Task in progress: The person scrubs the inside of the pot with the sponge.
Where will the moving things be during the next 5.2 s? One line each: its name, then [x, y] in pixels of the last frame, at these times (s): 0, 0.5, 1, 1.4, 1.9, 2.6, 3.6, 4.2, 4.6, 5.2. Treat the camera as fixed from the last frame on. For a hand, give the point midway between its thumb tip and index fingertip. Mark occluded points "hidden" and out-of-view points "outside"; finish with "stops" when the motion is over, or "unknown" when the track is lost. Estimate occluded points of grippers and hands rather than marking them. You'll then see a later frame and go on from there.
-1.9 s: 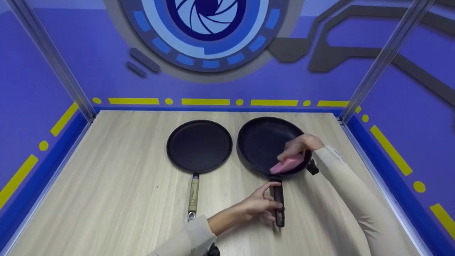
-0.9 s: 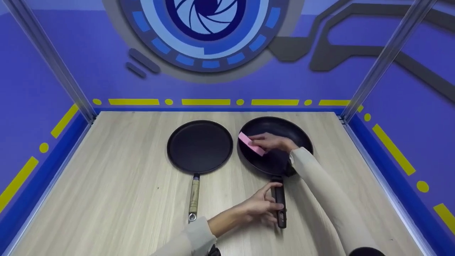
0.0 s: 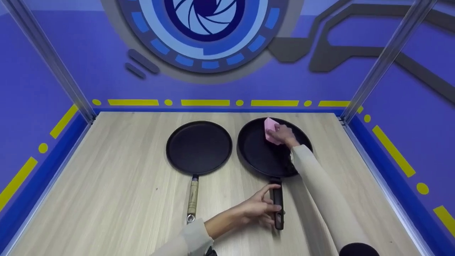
pink sponge: [273, 131] [268, 136] [257, 148] [258, 145] [277, 137] [258, 153] [286, 159] [286, 141] [261, 146] [276, 141]
right hand: [273, 131] [268, 138] [259, 151] [261, 146] [278, 141] [259, 158] [292, 161] [287, 142] [263, 148] [277, 145]

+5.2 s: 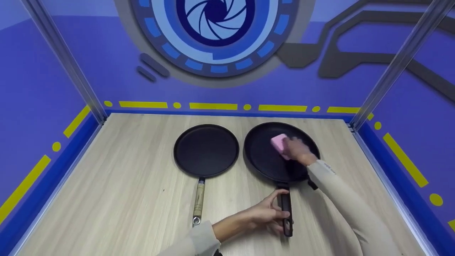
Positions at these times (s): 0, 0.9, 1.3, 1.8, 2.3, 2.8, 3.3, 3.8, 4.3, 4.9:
pink sponge: [283, 146] [269, 164] [294, 148] [273, 162] [290, 154] [290, 160] [266, 164] [294, 162] [290, 163] [269, 167]
right hand: [284, 151] [272, 165] [298, 155] [280, 169] [294, 161] [292, 165] [268, 168] [298, 165] [294, 168] [274, 171]

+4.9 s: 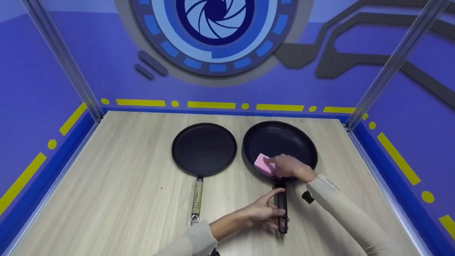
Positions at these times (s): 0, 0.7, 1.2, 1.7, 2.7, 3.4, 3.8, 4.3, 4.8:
pink sponge: [267, 166] [294, 155] [290, 151] [276, 164] [263, 158] [303, 146] [325, 148] [331, 159] hidden
right hand: [272, 169] [297, 159] [292, 153] [279, 166] [267, 161] [307, 146] [328, 149] [335, 159] unknown

